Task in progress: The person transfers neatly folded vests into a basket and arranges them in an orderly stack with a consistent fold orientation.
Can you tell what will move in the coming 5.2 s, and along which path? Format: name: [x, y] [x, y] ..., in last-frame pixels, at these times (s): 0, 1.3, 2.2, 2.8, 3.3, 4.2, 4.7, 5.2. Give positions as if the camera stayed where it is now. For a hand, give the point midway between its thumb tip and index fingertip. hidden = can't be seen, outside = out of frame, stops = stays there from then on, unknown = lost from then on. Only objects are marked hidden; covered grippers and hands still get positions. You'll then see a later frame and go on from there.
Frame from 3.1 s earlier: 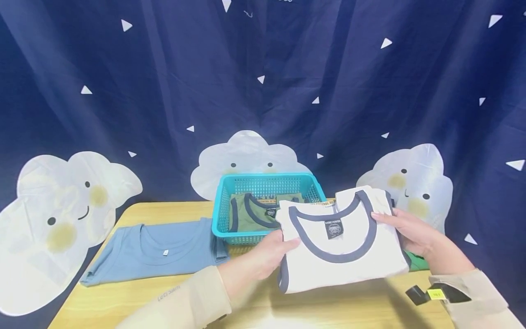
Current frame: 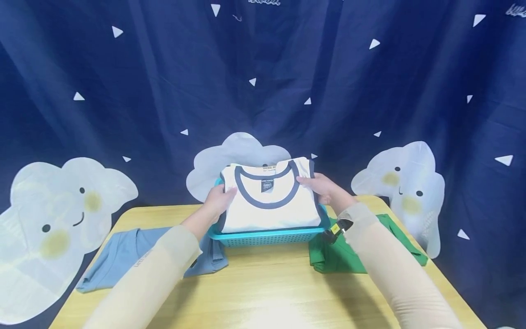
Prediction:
white vest with navy trim: [269, 196] [267, 206] [267, 209] stops
left hand: [230, 187] [231, 203] [232, 208] [233, 210] [230, 209] [244, 211] [248, 218] [246, 220]
right hand: [295, 180] [299, 193] [298, 197] [295, 198] [297, 196] [288, 200] [283, 208] [283, 212]

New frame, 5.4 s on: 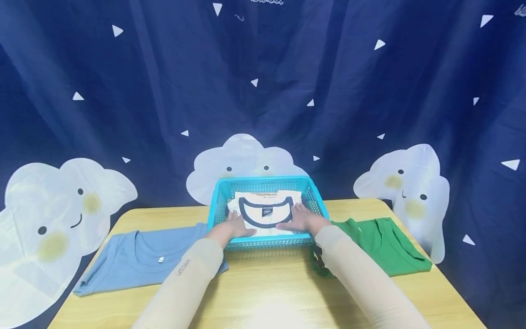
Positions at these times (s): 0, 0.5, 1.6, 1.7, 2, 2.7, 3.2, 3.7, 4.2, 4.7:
left hand: [246, 223] [247, 224] [248, 224] [247, 223] [245, 213] [245, 211] [244, 218] [240, 226] [231, 233] [221, 238]

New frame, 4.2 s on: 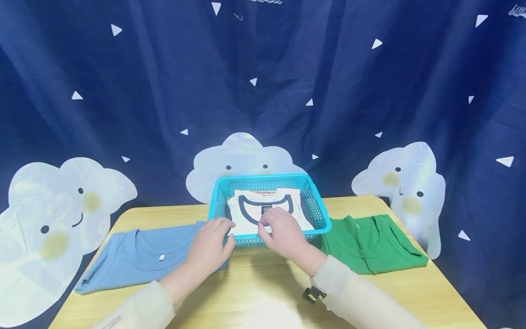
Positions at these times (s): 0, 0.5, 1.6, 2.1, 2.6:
left hand: [231, 231] [221, 236] [193, 242] [170, 243] [151, 248]
right hand: [260, 227] [248, 241] [222, 259] [217, 260] [214, 262]

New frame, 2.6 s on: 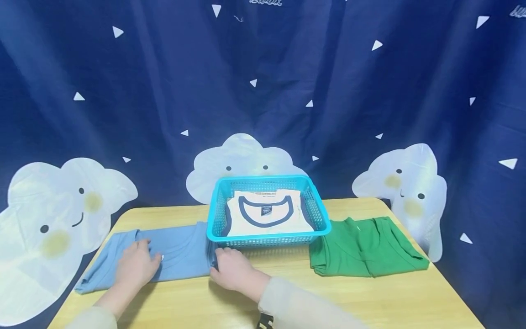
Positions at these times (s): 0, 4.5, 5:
light blue vest: [156, 252] [168, 259] [169, 262]
right hand: [213, 263] [201, 269] [199, 270]

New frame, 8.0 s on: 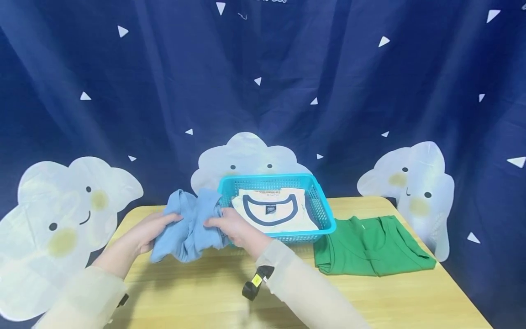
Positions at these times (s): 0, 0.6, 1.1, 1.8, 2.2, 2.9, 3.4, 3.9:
light blue vest: [191, 226] [212, 213] [231, 210] [252, 204] [261, 202] [268, 200] [270, 202] [271, 204]
left hand: [181, 219] [205, 206] [222, 203] [242, 198] [247, 196] [240, 197] [239, 201] [233, 197]
right hand: [201, 224] [223, 211] [240, 204] [261, 199] [271, 195] [293, 193] [299, 193] [309, 194]

